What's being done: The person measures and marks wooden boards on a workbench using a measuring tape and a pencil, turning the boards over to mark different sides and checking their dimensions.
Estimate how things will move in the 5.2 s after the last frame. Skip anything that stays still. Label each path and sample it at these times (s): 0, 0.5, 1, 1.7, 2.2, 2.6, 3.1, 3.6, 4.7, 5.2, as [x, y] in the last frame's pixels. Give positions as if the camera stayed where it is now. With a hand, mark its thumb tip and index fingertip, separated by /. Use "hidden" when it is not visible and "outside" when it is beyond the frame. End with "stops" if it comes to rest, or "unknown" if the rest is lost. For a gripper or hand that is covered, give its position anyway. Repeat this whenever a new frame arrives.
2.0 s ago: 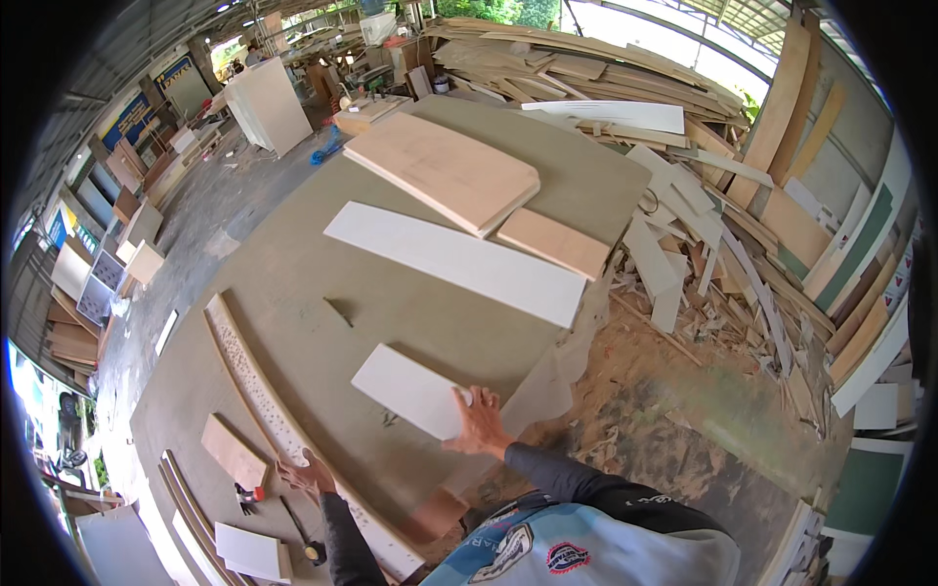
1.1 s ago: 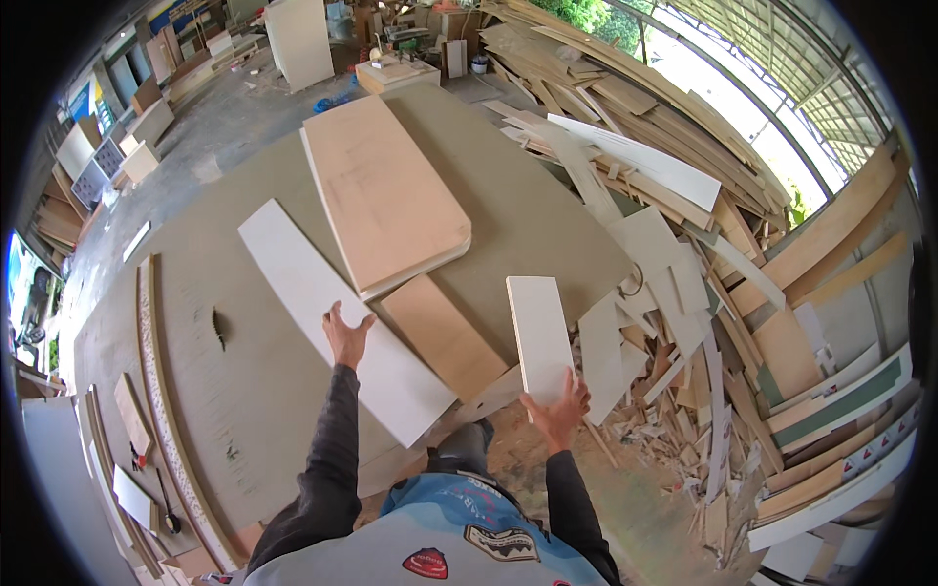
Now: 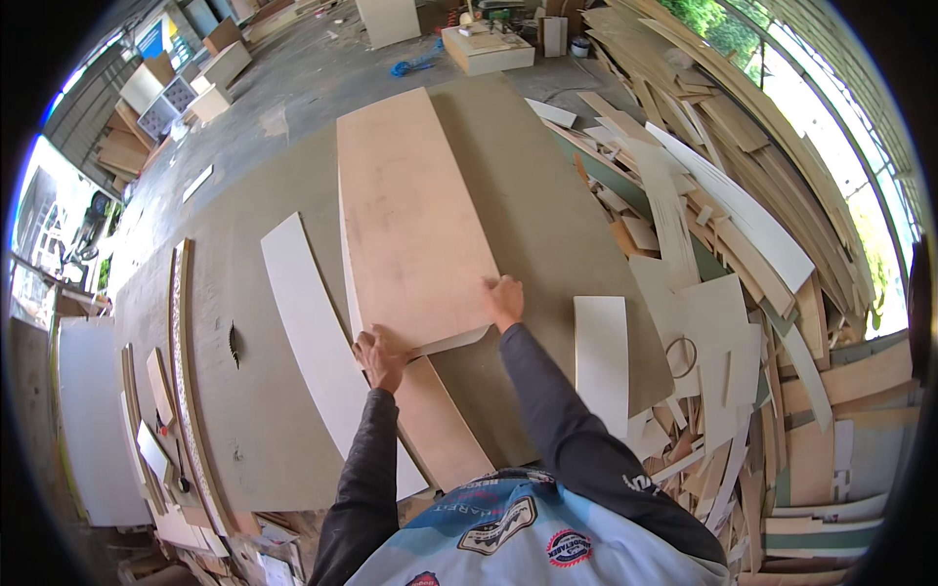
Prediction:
small white rectangular board: [602, 362] [602, 362] [602, 362] [621, 372] [611, 408] [585, 385] stops
large tan board with rounded corner: [413, 223] [501, 199] [560, 198] [549, 198] stops
small tan rectangular board: [440, 425] [440, 425] [440, 425] [441, 421] [422, 423] [462, 425] [459, 411] [434, 424] [367, 441] [367, 441]
tape measure with yellow blade: [185, 485] [185, 485] [185, 485] [185, 485] [185, 485] [185, 485] [185, 485] [185, 485] [185, 485] [218, 479]
left hand: [415, 354]/[373, 324] [527, 335]/[484, 305] [566, 328]/[539, 293] [453, 388]/[392, 370] [428, 385]/[372, 369] [495, 403]/[462, 357] [496, 397]/[481, 346] [476, 417]/[468, 366] [251, 476]/[253, 476] [225, 480]/[219, 481]
right hand: [480, 279]/[500, 285] [596, 265]/[600, 275] [648, 285]/[661, 286] [617, 418]/[649, 372] [637, 452]/[643, 405] [608, 418]/[606, 372] [588, 452]/[590, 444] [535, 461]/[526, 464] [518, 430]/[519, 428] [543, 488]/[544, 487]

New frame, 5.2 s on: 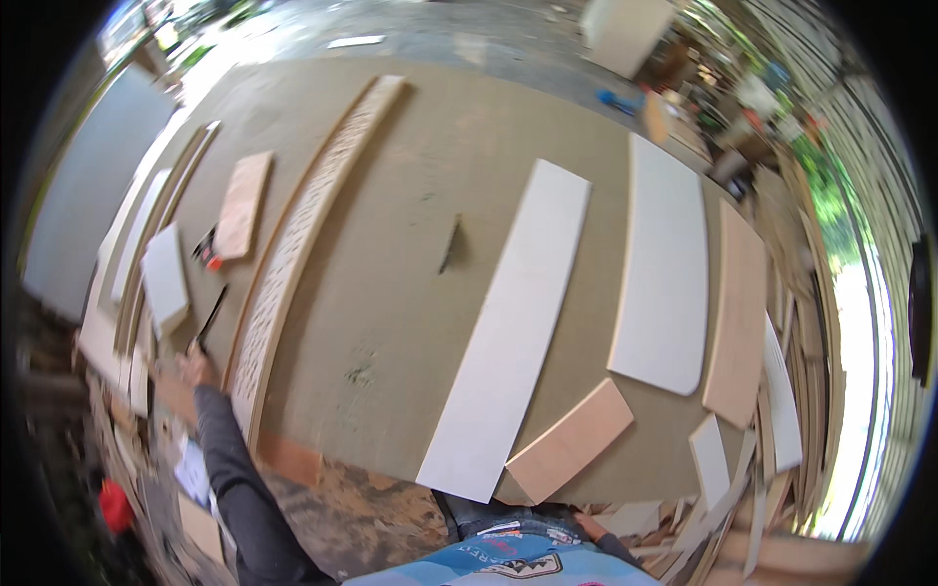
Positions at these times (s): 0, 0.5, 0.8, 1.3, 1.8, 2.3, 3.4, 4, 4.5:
tape measure with yellow blade: [198, 349] [164, 329] [196, 324] [554, 452] [688, 477] [679, 499] [669, 468] [671, 455] [667, 455]
blue pencil: hidden hidden hidden [656, 492] [650, 450] [735, 318] [665, 295] [659, 297] [656, 297]
left hand: [199, 351]/[187, 345] [169, 311]/[151, 321] [196, 315]/[185, 306] [503, 439]/[486, 408] [638, 473]/[637, 444] [580, 495]/[575, 494] [612, 465]/[612, 469] [620, 452]/[620, 455] [619, 451]/[619, 454]
right hand: [567, 520]/[563, 520] [548, 548]/[543, 548] [550, 546]/[552, 546] [654, 511]/[652, 507] [641, 467]/[638, 456] [719, 324]/[716, 324] [655, 303]/[654, 311] [651, 307]/[653, 310] [647, 307]/[650, 311]

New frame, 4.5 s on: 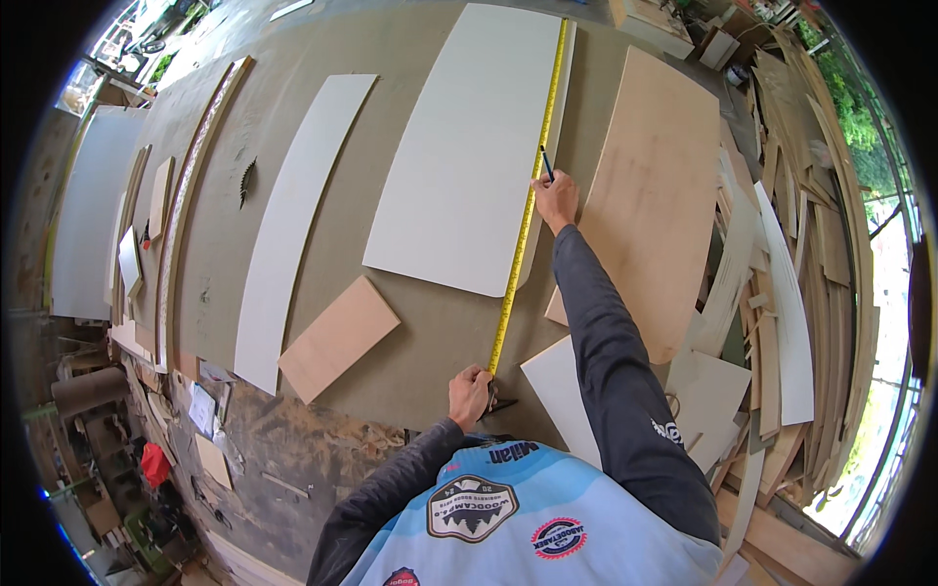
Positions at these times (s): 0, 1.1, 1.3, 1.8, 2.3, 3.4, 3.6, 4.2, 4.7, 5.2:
tape measure with yellow blade: [488, 390] [438, 367] [459, 369] [473, 376] [474, 380] [464, 378] [464, 379] [473, 376] [485, 378] [496, 383]
blue pencil: [547, 164] [497, 153] [516, 155] [536, 168] [532, 167] [519, 167] [518, 167] [531, 169] [543, 171] [548, 176]
left hand: [487, 374]/[492, 378] [434, 352]/[440, 355] [453, 354]/[462, 358] [469, 362]/[477, 366] [471, 363]/[478, 368] [460, 361]/[469, 366] [460, 361]/[468, 366] [469, 360]/[477, 364] [482, 361]/[489, 368] [492, 366]/[501, 371]
right hand: [532, 179]/[542, 184] [490, 170]/[499, 175] [511, 173]/[518, 176] [529, 184]/[536, 186] [529, 183]/[535, 186] [516, 178]/[524, 183] [516, 179]/[524, 182] [528, 180]/[537, 185] [539, 183]/[547, 187] [542, 187]/[552, 190]

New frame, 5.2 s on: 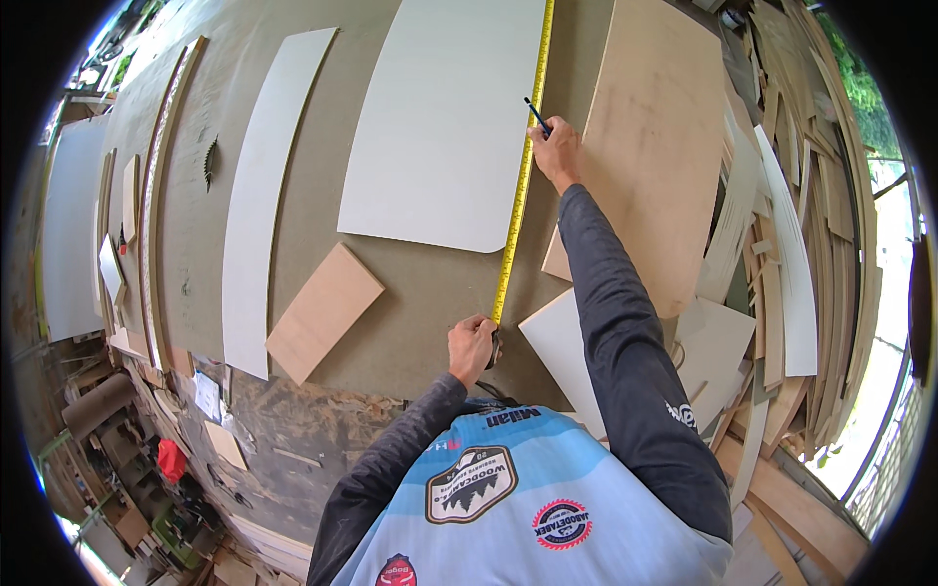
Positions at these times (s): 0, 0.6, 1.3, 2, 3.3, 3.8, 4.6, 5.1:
tape measure with yellow blade: [494, 343] [491, 345] [489, 347] [487, 350] [447, 374] stops
blue pencil: [536, 116] [537, 118] [537, 117] [537, 123] [514, 156] [521, 147] [472, 209] [476, 210]
left hand: [489, 324]/[498, 328] [488, 324]/[495, 330] [486, 324]/[492, 329] [484, 327]/[491, 333] [445, 354]/[453, 361] stops
right hand: [531, 128]/[542, 130] [530, 132]/[539, 134] [529, 130]/[539, 135] [526, 135]/[538, 142] [505, 168]/[518, 174] [514, 161]/[515, 175] [461, 235]/[466, 234] [474, 238]/[477, 240]

